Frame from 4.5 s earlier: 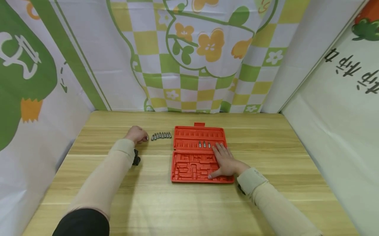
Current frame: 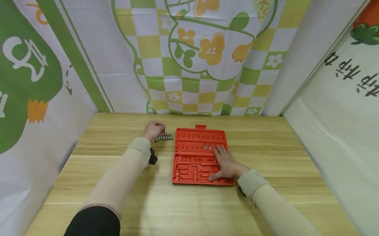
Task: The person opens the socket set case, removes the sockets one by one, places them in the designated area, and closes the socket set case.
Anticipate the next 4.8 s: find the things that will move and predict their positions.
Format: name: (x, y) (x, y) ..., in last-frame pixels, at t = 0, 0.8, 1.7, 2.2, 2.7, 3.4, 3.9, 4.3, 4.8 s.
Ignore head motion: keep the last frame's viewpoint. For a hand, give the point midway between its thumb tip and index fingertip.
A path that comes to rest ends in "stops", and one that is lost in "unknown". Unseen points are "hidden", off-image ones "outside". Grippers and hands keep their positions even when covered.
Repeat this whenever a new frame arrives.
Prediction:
small silver bit socket: (165, 130) (149, 139) stops
small silver bit socket: (205, 147) (205, 147) (205, 147) (205, 147) (205, 147) (205, 147) (206, 147) (207, 146) (196, 135)
left hand: (169, 126) (152, 136) (151, 139) (153, 134) (190, 134) (209, 143) (210, 144) (210, 145) (197, 132)

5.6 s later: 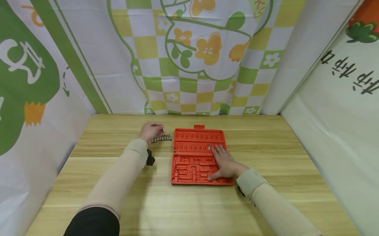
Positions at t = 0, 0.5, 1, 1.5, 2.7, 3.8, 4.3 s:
small silver bit socket: (163, 129) (148, 133) (144, 141) stops
small silver bit socket: (209, 147) (209, 147) (209, 147) (209, 147) (209, 147) (209, 147) (207, 140)
left hand: (165, 126) (151, 129) (146, 139) (143, 142) (209, 139) (212, 145) (209, 136)

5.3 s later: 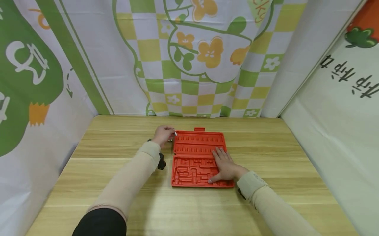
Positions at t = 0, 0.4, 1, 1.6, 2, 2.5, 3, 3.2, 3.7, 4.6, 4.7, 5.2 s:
red plastic socket set case: (201, 158) (201, 158) (201, 158) (201, 158) (201, 158) (201, 158) (201, 158) (201, 159) (201, 153) (202, 149) stops
small silver bit socket: (175, 134) (164, 132) (145, 137) (144, 144) stops
left hand: (177, 129) (166, 128) (147, 135) (147, 142) (147, 142) (149, 138) (179, 129) (183, 134) (182, 126) (183, 119) (183, 118) (184, 124)

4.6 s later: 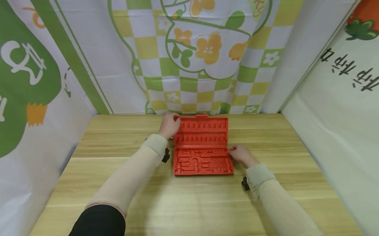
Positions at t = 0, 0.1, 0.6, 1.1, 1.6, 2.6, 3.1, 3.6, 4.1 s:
left hand: (182, 117) (183, 116) (183, 121) (183, 153) (185, 161) (199, 153) (199, 151) (199, 151) (186, 148)
right hand: (230, 153) (230, 151) (229, 147) (231, 141) (207, 156) (203, 156) (205, 153) (204, 154) (209, 153)

